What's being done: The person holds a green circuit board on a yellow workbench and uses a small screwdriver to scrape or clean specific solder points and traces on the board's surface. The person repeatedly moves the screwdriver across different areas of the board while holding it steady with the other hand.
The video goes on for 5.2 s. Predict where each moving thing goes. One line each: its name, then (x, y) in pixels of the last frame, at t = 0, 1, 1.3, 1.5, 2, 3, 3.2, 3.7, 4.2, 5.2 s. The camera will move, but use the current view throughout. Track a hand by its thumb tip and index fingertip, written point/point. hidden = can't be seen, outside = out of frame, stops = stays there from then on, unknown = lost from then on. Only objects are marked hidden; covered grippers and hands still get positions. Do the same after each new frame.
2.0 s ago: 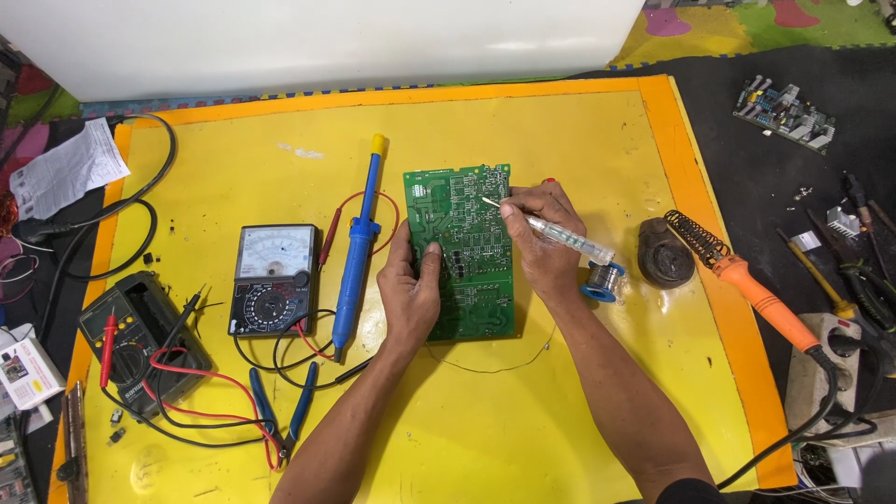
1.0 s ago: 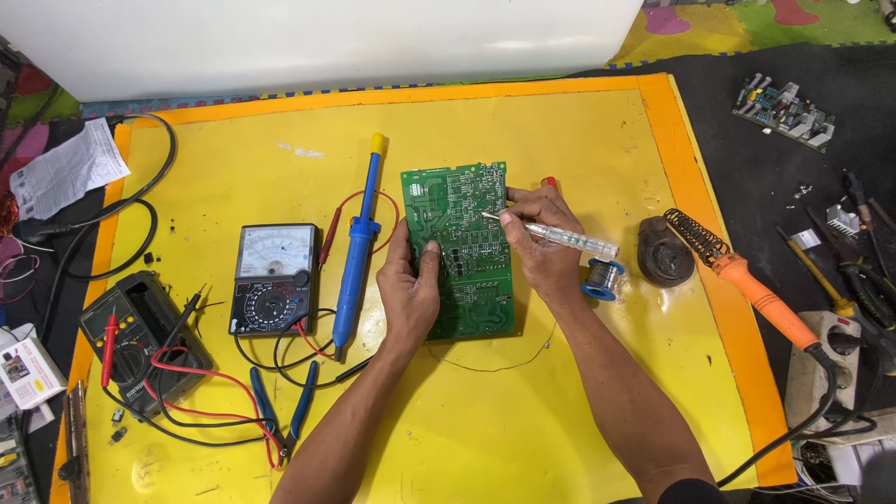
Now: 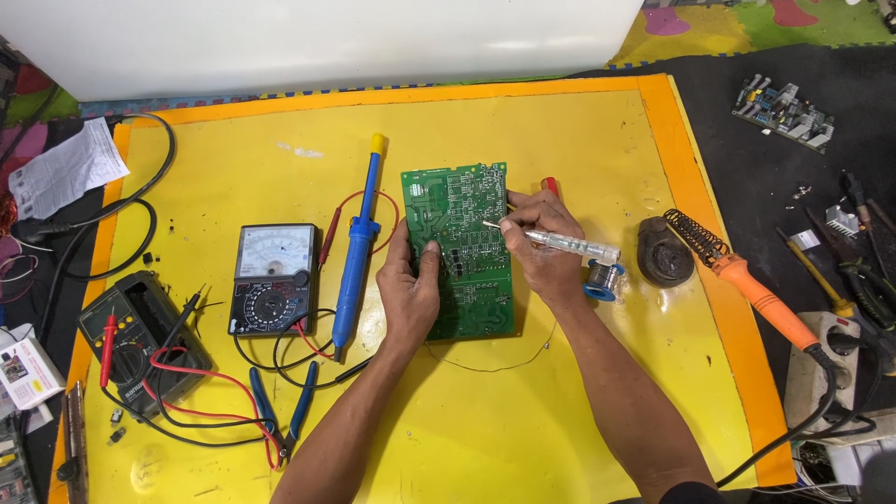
right hand: (500, 222)/(505, 225) (500, 226)/(503, 231) (499, 227)/(504, 232) (497, 226)/(503, 230) (493, 222)/(492, 223) (497, 222)/(494, 222) (501, 221)/(497, 219) (495, 218)/(494, 212) (497, 216)/(496, 212) (498, 204)/(496, 201)

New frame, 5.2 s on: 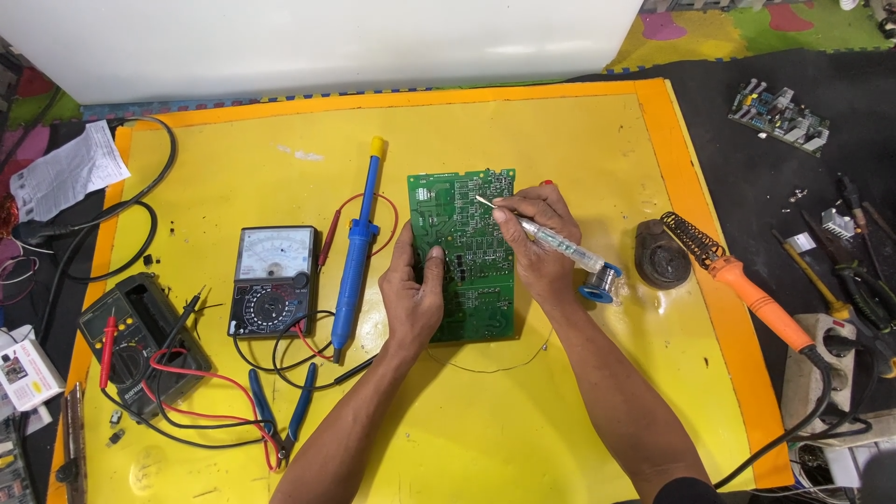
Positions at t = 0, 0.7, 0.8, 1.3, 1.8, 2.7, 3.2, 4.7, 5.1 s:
clear-handled tester screwdriver: (547, 235) (546, 235) (549, 232) (539, 240) (519, 260) (553, 250) (557, 247) (566, 243) (563, 238)
right hand: (496, 207)/(495, 203) (495, 204)/(495, 197) (499, 201)/(500, 189) (493, 206)/(492, 199) (471, 235)/(471, 230) (500, 226)/(502, 225) (507, 221)/(506, 221) (523, 210)/(519, 209) (519, 210)/(517, 207)

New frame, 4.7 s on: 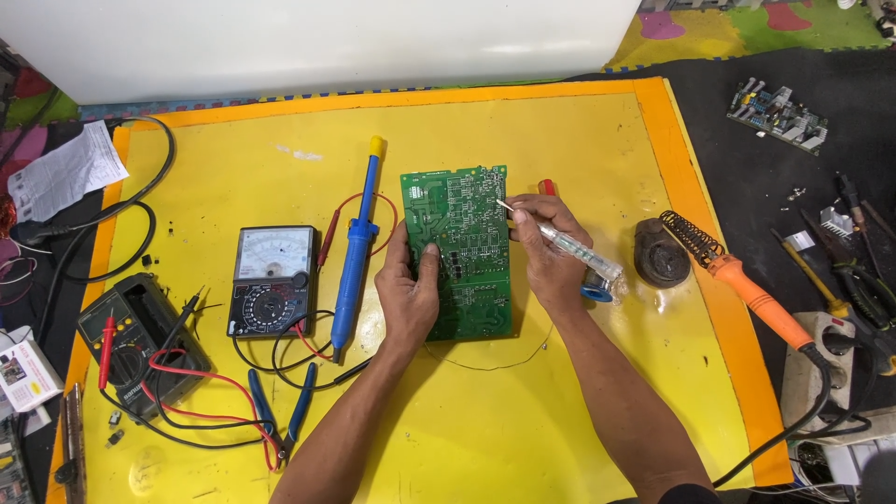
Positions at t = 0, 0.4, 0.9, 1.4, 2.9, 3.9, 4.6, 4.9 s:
clear-handled tester screwdriver: (564, 242) (562, 237) (569, 232) (577, 224) (564, 244) (549, 253) (549, 245) (547, 246)
right hand: (522, 210)/(517, 209) (518, 210)/(515, 206) (526, 204)/(520, 198) (534, 194)/(532, 189) (518, 214)/(522, 220) (506, 219)/(508, 221) (497, 225)/(496, 226) (495, 226)/(494, 228)

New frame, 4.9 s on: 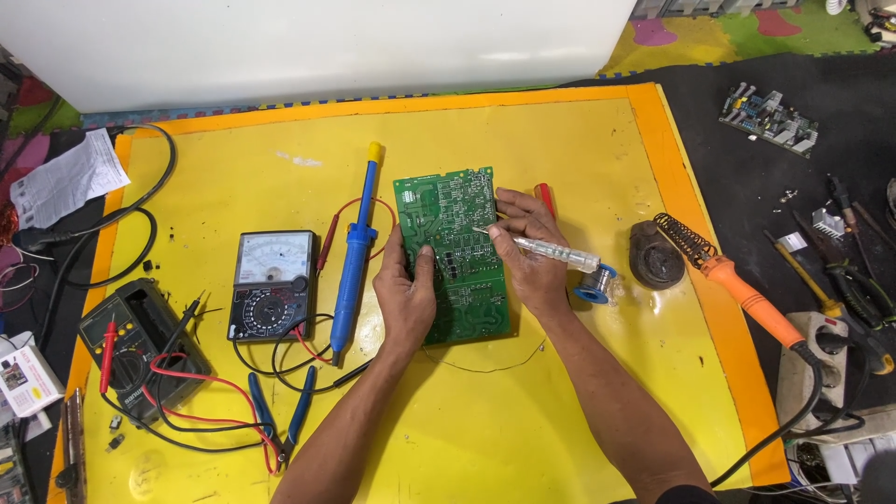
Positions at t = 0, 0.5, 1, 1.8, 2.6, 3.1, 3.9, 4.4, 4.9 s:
green circuit board: (452, 256) (451, 256) (451, 256) (461, 273) (460, 274) (477, 270) (453, 209) (435, 224) (460, 238)
clear-handled tester screwdriver: (543, 248) (543, 245) (542, 248) (511, 255) (500, 247) (545, 246) (558, 241) (527, 246) (510, 253)
left hand: (423, 252)/(404, 220) (426, 252)/(406, 219) (424, 251)/(404, 219) (425, 253)/(414, 233) (431, 301)/(414, 301) (439, 299)/(443, 288) (441, 253)/(437, 261) (418, 260)/(415, 262) (408, 242)/(413, 256)
right hand: (492, 228)/(491, 230) (492, 226)/(491, 228) (490, 227)/(490, 229) (485, 233)/(488, 225) (476, 247)/(497, 212) (502, 223)/(514, 185) (525, 204)/(526, 219) (487, 225)/(507, 200) (479, 243)/(501, 229)

